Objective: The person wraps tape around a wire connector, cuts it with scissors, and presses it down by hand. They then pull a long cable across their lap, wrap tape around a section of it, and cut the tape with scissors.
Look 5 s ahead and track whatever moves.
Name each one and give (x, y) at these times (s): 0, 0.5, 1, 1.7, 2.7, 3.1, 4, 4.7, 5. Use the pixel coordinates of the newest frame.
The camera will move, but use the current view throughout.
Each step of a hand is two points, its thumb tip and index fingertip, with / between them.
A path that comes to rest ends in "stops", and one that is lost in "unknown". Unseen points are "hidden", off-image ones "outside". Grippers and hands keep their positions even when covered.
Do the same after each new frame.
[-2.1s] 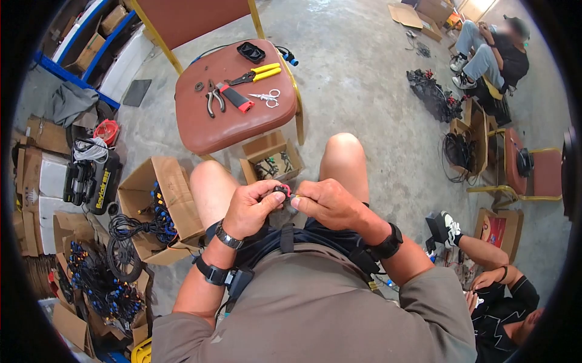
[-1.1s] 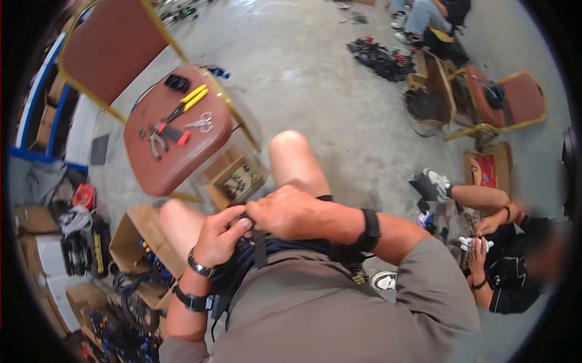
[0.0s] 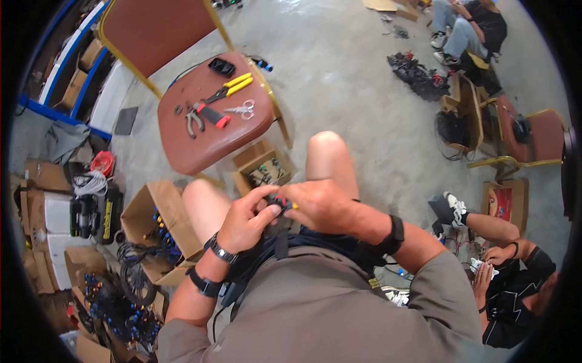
wire harness with yellow connector: (280, 202) (272, 202) (249, 176) (227, 168) (272, 193) (276, 198) (263, 198) (263, 192) (266, 199)
black electrical tape roll: hidden hidden (243, 226) (254, 208) (301, 185) (305, 187) (295, 193) (299, 174) (286, 198)
left hand: (276, 210)/(278, 192) (273, 207)/(275, 187) (236, 176)/(246, 167) (234, 179)/(229, 165) (276, 206)/(273, 187) (275, 206)/(282, 189) (273, 206)/(264, 188) (264, 205)/(261, 188) (263, 211)/(261, 180)
right hand: (287, 215)/(286, 197) (283, 213)/(284, 198) (281, 208)/(278, 191) (264, 225)/(257, 192) (321, 178)/(288, 168) (327, 169)/(285, 175) (312, 179)/(281, 181) (303, 176)/(289, 164) (283, 206)/(278, 184)

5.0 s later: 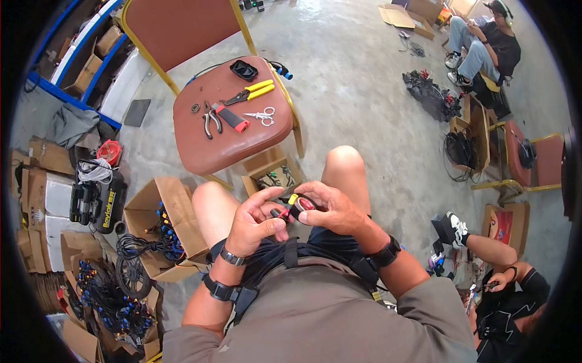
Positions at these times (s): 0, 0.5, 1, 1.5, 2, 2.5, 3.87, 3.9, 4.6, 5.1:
wire harness with yellow connector: (285, 209) (286, 210) (286, 207) (289, 208) (290, 210) (291, 211) (297, 210) stops
black electrical tape roll: (304, 209) (310, 211) (311, 213) (309, 216) (308, 213) (308, 210) (312, 215) (312, 215) (311, 223) (313, 218)
left hand: (281, 220)/(280, 189) (283, 222)/(285, 203) (282, 217)/(284, 204) (280, 217)/(284, 207) (282, 219)/(287, 212) (285, 218)/(289, 211) (293, 221)/(289, 213) (293, 222)/(290, 214) (295, 223)/(293, 209) (301, 217)/(297, 203)
right hand: (301, 217)/(296, 194) (306, 225)/(299, 198) (310, 226)/(299, 200) (311, 223)/(296, 204) (300, 221)/(295, 213) (297, 217)/(295, 214) (304, 221)/(299, 216) (306, 222)/(301, 217) (312, 226)/(300, 220) (312, 220)/(304, 214)

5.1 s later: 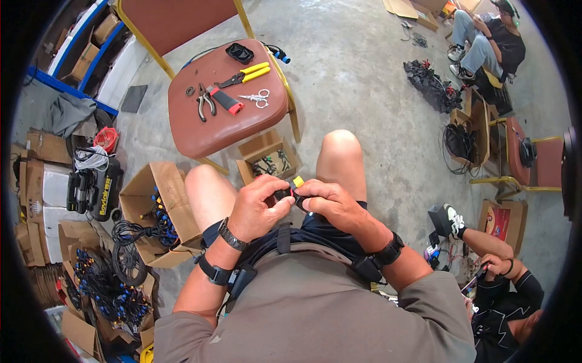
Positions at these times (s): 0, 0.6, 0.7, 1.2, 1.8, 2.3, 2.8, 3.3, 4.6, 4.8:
wire harness with yellow connector: (290, 191) (289, 196) (289, 194) (287, 194) (282, 184) (279, 184) (276, 182) (274, 186) (288, 202) (288, 206)
left hand: (292, 200)/(288, 186) (286, 210)/(286, 191) (284, 207)/(285, 192) (282, 203)/(287, 188) (268, 185)/(272, 172) (263, 182)/(267, 174) (265, 185)/(266, 174) (274, 190)/(272, 177) (295, 220)/(300, 169) (294, 222)/(291, 165)
right hand: (303, 205)/(296, 198) (298, 191)/(291, 194) (299, 192)/(292, 191) (300, 188)/(298, 192) (296, 193)/(287, 181) (297, 198)/(287, 174) (304, 199)/(288, 176) (310, 222)/(285, 186) (316, 198)/(296, 176) (312, 190)/(294, 175)

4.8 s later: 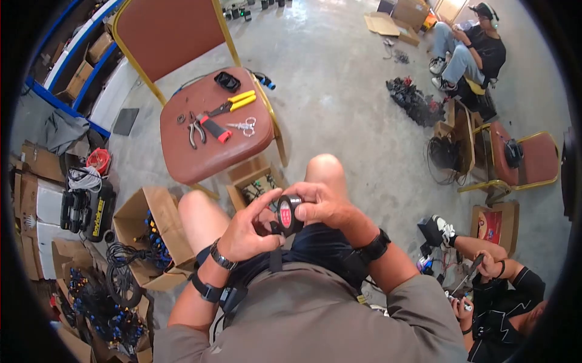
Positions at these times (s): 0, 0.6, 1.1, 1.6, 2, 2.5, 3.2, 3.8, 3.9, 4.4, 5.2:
wire harness with yellow connector: (276, 228) (284, 227) (288, 225) (291, 226) (290, 230) (284, 230) (269, 212) (267, 213) (265, 215) (257, 213) (267, 216)
black electrical tape roll: (289, 214) (288, 211) (286, 215) (288, 215) (284, 217) (280, 213) (278, 220) (276, 233) (274, 235) (271, 237) hidden
left hand: (282, 242)/(277, 190) (283, 239)/(277, 194) (285, 238)/(276, 222) (293, 241)/(280, 226) (292, 243)/(272, 230) (284, 243)/(277, 231) (261, 218)/(264, 213) (269, 220)/(267, 216) (267, 222)/(266, 217) (254, 213)/(259, 212) (268, 233)/(268, 211)
right hand: (296, 212)/(280, 199) (292, 198)/(283, 198) (286, 195)/(289, 205) (289, 191)/(290, 206) (285, 193)/(285, 209) (286, 197)/(284, 218) (270, 231)/(269, 215) (270, 221)/(273, 219) stops

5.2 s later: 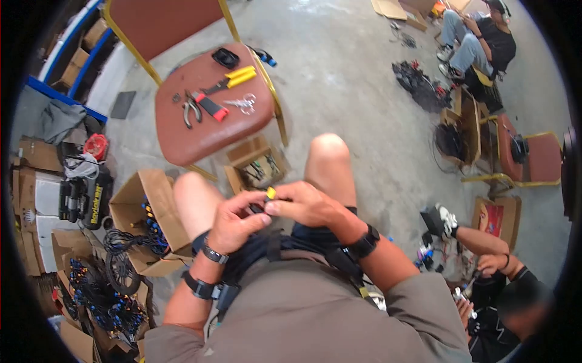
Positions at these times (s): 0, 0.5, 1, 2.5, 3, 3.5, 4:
wire harness with yellow connector: (265, 201) (266, 200) (266, 201) (271, 212) (271, 213) (268, 206) (266, 218)
left hand: (266, 219)/(267, 196) (270, 218)/(269, 193) (269, 217)/(265, 193) (270, 226)/(265, 211) stops
right hand: (269, 208)/(269, 206) (271, 206)/(266, 203) (274, 207)/(276, 208) (288, 223)/(285, 227) (289, 229)/(286, 231) (284, 240)/(277, 216) (292, 243)/(273, 207)

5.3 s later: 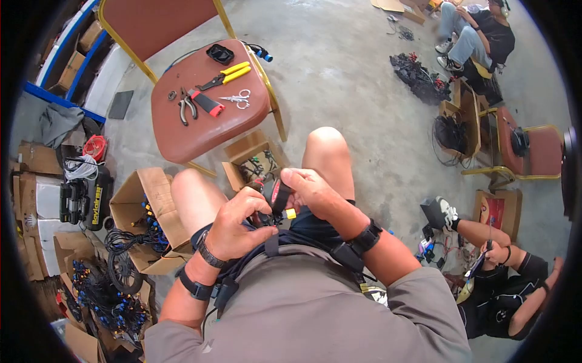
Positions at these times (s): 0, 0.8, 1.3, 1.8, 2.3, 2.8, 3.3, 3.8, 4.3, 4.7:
wire harness with yellow connector: (276, 218) (262, 201) (260, 194) (264, 195) (265, 198) (265, 197) (270, 184) (267, 203) (262, 206) (259, 206)
black electrical tape roll: (280, 195) (276, 220) (277, 215) (283, 216) hidden hidden hidden hidden hidden hidden
left hand: (273, 230)/(268, 210) (260, 211)/(256, 202) (258, 207)/(251, 201) (267, 211)/(255, 198) (265, 218)/(260, 199) (265, 214)/(257, 202) (267, 203)/(263, 186) (256, 207)/(258, 190) (271, 209)/(286, 181) (263, 195)/(276, 168)
right hand: (283, 169)/(278, 190) (270, 204)/(261, 203) (264, 201)/(262, 205) (270, 204)/(268, 207) (270, 210)/(272, 209) (269, 205)/(270, 206) (273, 193)/(278, 194) (277, 210)/(280, 206) (283, 206)/(277, 201) (273, 197)/(267, 189)

